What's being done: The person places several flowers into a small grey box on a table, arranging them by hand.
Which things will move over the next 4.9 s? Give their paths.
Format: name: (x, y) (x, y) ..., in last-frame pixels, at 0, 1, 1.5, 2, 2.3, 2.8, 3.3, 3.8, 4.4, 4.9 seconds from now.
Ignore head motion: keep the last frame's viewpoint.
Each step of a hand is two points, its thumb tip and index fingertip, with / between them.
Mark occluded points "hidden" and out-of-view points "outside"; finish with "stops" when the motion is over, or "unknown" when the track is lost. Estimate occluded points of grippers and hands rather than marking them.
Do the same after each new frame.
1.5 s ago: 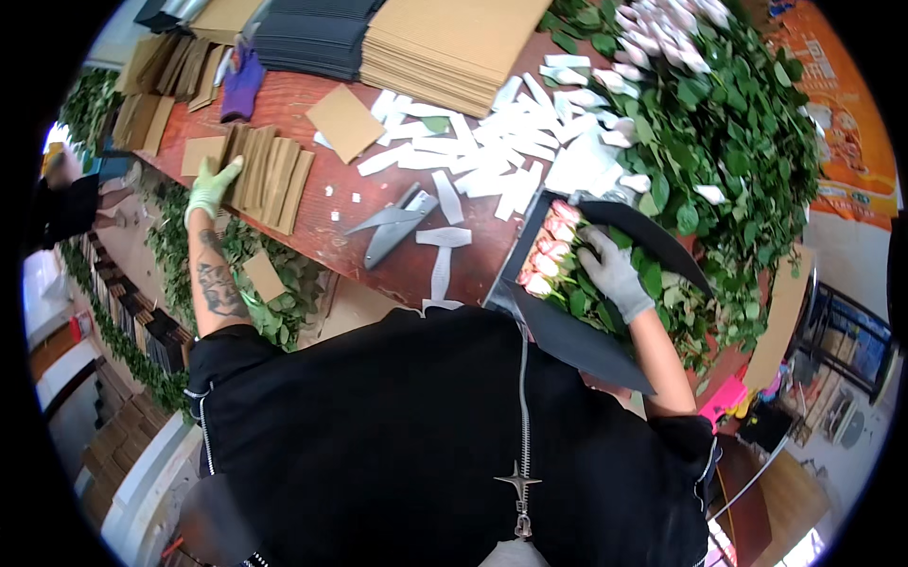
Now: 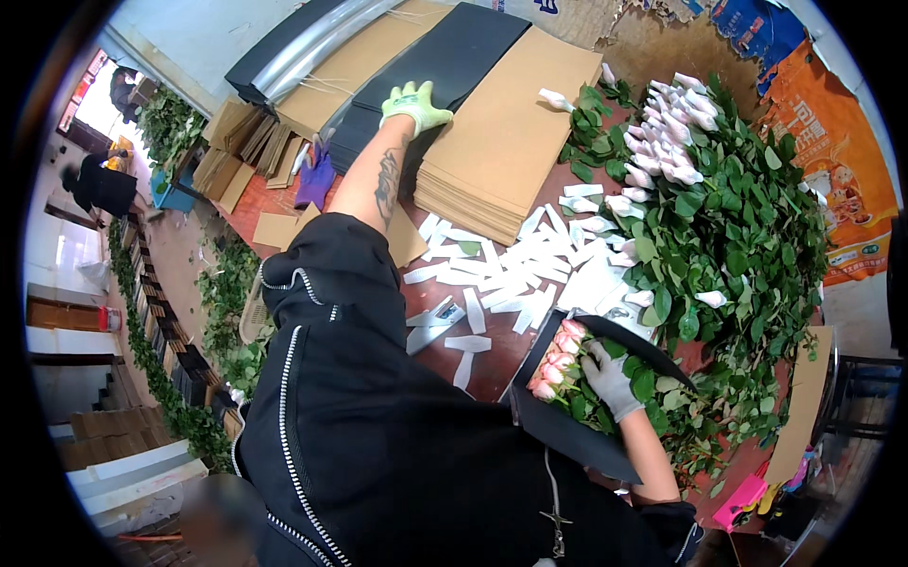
black corrugated paper sheet: (433, 74) (450, 118) (463, 291) (618, 109) (760, 326) (593, 411) (686, 336) (716, 314) (613, 355) (603, 344)
left hand: (448, 117)/(429, 85) (518, 150)/(506, 152) (563, 336)/(524, 283) (591, 323)/(599, 259) (647, 329)/(625, 322) (540, 356)/(521, 351) (780, 289)/(772, 253) (641, 303)/(632, 323) (534, 353)/(506, 361) (529, 366)/(503, 373)
right hand: (582, 362)/(585, 348) (705, 350)/(645, 317) (544, 304)/(553, 245) (766, 270)/(746, 236) (720, 393)/(715, 374) (620, 406)/(620, 392) (655, 397)/(656, 367) (748, 365)/(742, 344) (618, 403)/(628, 427) (567, 419)/(565, 395)

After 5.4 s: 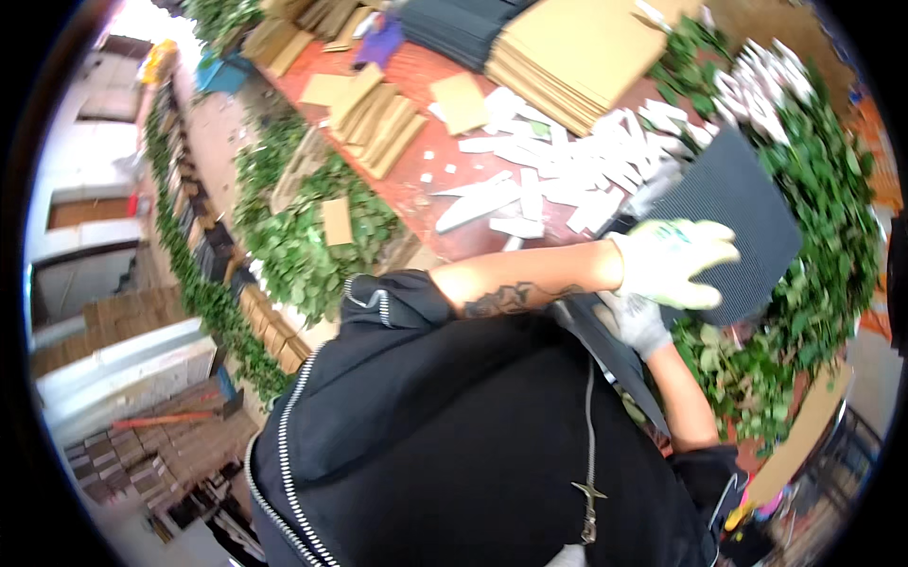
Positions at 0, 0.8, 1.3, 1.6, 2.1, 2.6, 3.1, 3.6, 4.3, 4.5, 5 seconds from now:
black corrugated paper sheet: (695, 248) (653, 276) (642, 278) (643, 282) (643, 283) (644, 277) (649, 278) (639, 289) (630, 277) stops
small brown cardboard piece: (460, 102) (542, 177) (615, 263) (610, 270) (620, 285) (609, 272) (613, 274) (614, 276) (600, 274) stops
bunch of pink roses with white net sleeves: hidden hidden hidden hidden hidden hidden hidden hidden (768, 284) (802, 291) (854, 282)
left hand: (711, 298)/(730, 257) (571, 247)/(594, 168) (583, 232)/(587, 220) (562, 265)/(555, 258) (573, 270)/(555, 263) (578, 266)/(570, 252) (582, 301)/(597, 282) (584, 301)/(613, 285) (598, 305)/(614, 282) stops
right hand: (595, 310)/(593, 278) (596, 302)/(605, 248) (634, 280)/(621, 240) (627, 286)/(621, 252) (639, 288)/(635, 282) (625, 281)/(626, 295) (623, 286)/(634, 293) (673, 217)/(653, 237) (761, 269)/(764, 264) (797, 273)/(801, 265) (833, 266)/(840, 255)

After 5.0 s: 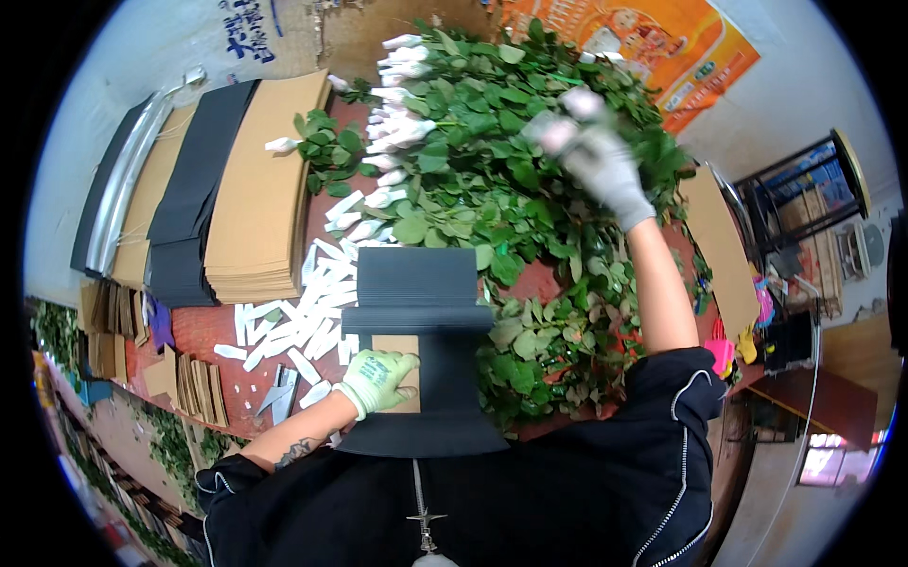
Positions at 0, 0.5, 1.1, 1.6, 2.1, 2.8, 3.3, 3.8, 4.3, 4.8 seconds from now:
bunch of pink roses with white net sleeves: (603, 142) (465, 133) (554, 73) (586, 91) (601, 90) hidden (550, 362) (461, 371) (460, 362) (447, 358)
left hand: (413, 390)/(412, 363) (417, 396)/(420, 369) (515, 218)/(520, 182) (573, 107)/(581, 92) (585, 151)/(584, 135) (348, 373)/(361, 343) (305, 379)/(318, 362) (399, 398)/(401, 350) (394, 380)/(389, 345) (377, 345)/(377, 329)
right hand: (569, 158)/(568, 142) (456, 133)/(452, 110) (561, 63)/(570, 40) (591, 108)/(621, 67) (598, 103)/(617, 81) unknown

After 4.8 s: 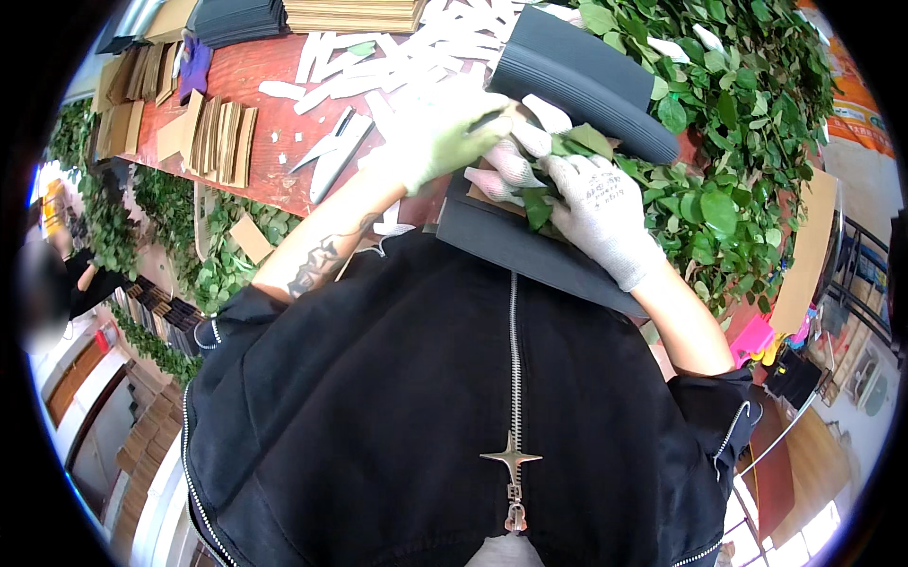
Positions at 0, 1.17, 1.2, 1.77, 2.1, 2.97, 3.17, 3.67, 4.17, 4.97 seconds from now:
bunch of pink roses with white net sleeves: (582, 170) (580, 189) (581, 190) (620, 213) (622, 208) (609, 203) (609, 203) (609, 203) (609, 203) (582, 182)
pink rose with leafy stem: hidden (740, 277) (767, 294) (808, 348) (810, 381) hidden hidden hidden hidden hidden
pink rose with leafy stem: hidden hidden hidden hidden hidden (604, 202) (592, 194) (808, 271) (861, 356) (559, 144)
left hand: (501, 122)/(506, 104) (510, 199)/(524, 181) (510, 200)/(524, 181) (540, 210)/(579, 184) (555, 216)/(609, 200) (545, 171)/(563, 148) (493, 183)/(506, 146) (469, 177)/(497, 138) (549, 156)/(560, 127) (481, 126)/(493, 94)
right hand: (550, 195)/(547, 169) (694, 297)/(708, 255) (724, 310)/(743, 271) (805, 375)/(830, 346) (818, 402)/(834, 382) (801, 215)/(808, 181) (607, 200)/(604, 187) (810, 290)/(819, 277) (866, 365)/(884, 355) (570, 158)/(565, 143)

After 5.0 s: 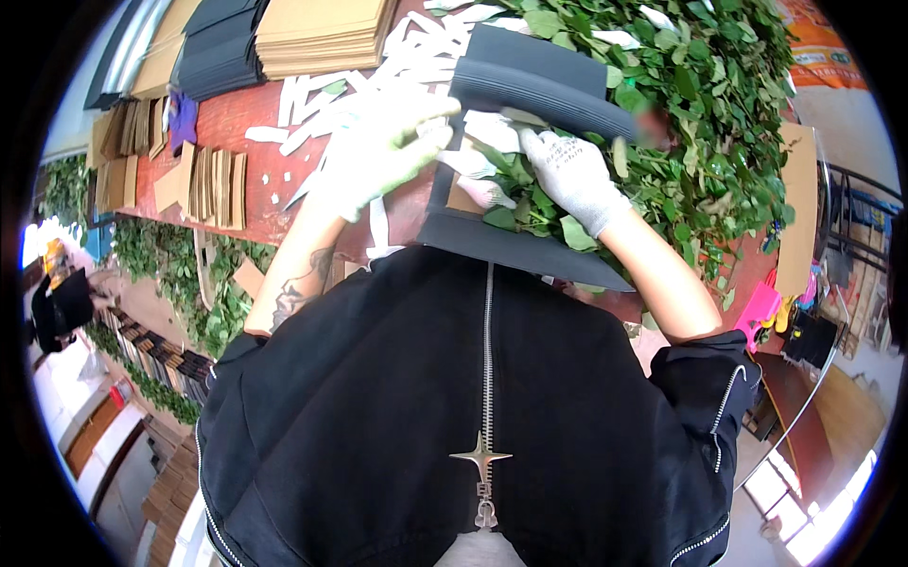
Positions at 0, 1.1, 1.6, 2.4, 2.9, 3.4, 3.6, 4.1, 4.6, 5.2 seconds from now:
bunch of pink roses with white net sleeves: (553, 177) (539, 161) (550, 159) (554, 169) stops
pink rose with leafy stem: (508, 206) (501, 201) (581, 236) (565, 203) (651, 249) (803, 275) (573, 209) (518, 224) (503, 209) (500, 210)
left hand: (447, 140)/(453, 109) (462, 172)/(476, 155) (463, 165)/(460, 162) (547, 201)/(551, 187) (615, 242)/(668, 195) (394, 154)/(390, 160) (424, 171)/(412, 183) (450, 192)/(433, 210) (454, 197)/(433, 211) (447, 202)/(438, 190)
right hand: (538, 157)/(531, 144) (511, 213)/(511, 201) (569, 242)/(554, 225) (585, 203)/(580, 177) (663, 256)/(648, 212) (805, 272)/(818, 253) (597, 223)/(591, 206) (519, 223)/(509, 214) (503, 214)/(503, 204) (501, 220)/(505, 212)

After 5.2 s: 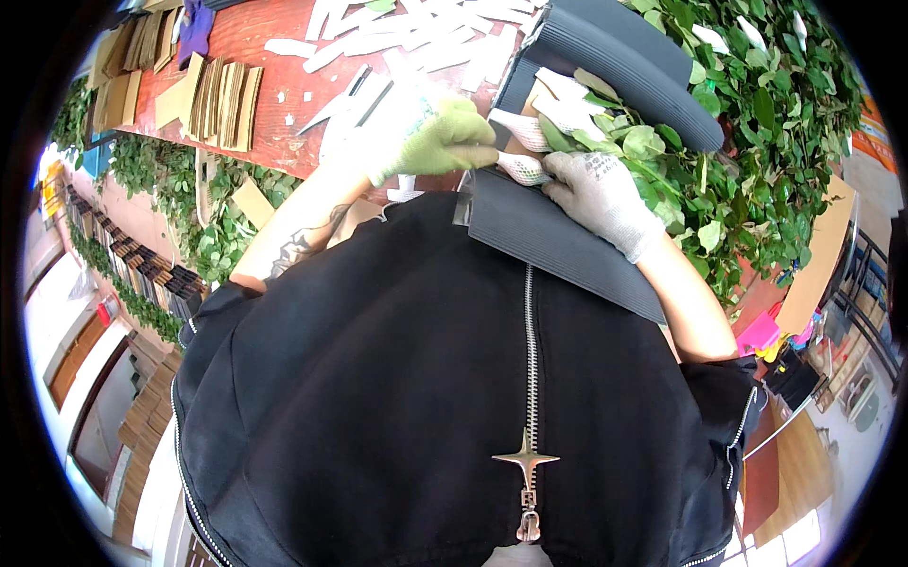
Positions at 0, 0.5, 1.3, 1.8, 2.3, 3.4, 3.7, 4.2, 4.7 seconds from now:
left hand: (495, 155)/(486, 139) (471, 141)/(471, 128) (520, 197)/(525, 188) (504, 137)/(526, 118) (489, 128)/(519, 111) (514, 108)/(529, 97) (466, 98)/(487, 77) (533, 173)/(551, 146) (530, 176)/(554, 142)
right hand: (545, 186)/(551, 178) (547, 183)/(548, 175) (539, 144)/(536, 126) (570, 155)/(554, 127) (560, 158)/(554, 142) (574, 137)/(563, 108) (566, 131)/(552, 102) (575, 130)/(562, 105) (587, 113)/(586, 108)

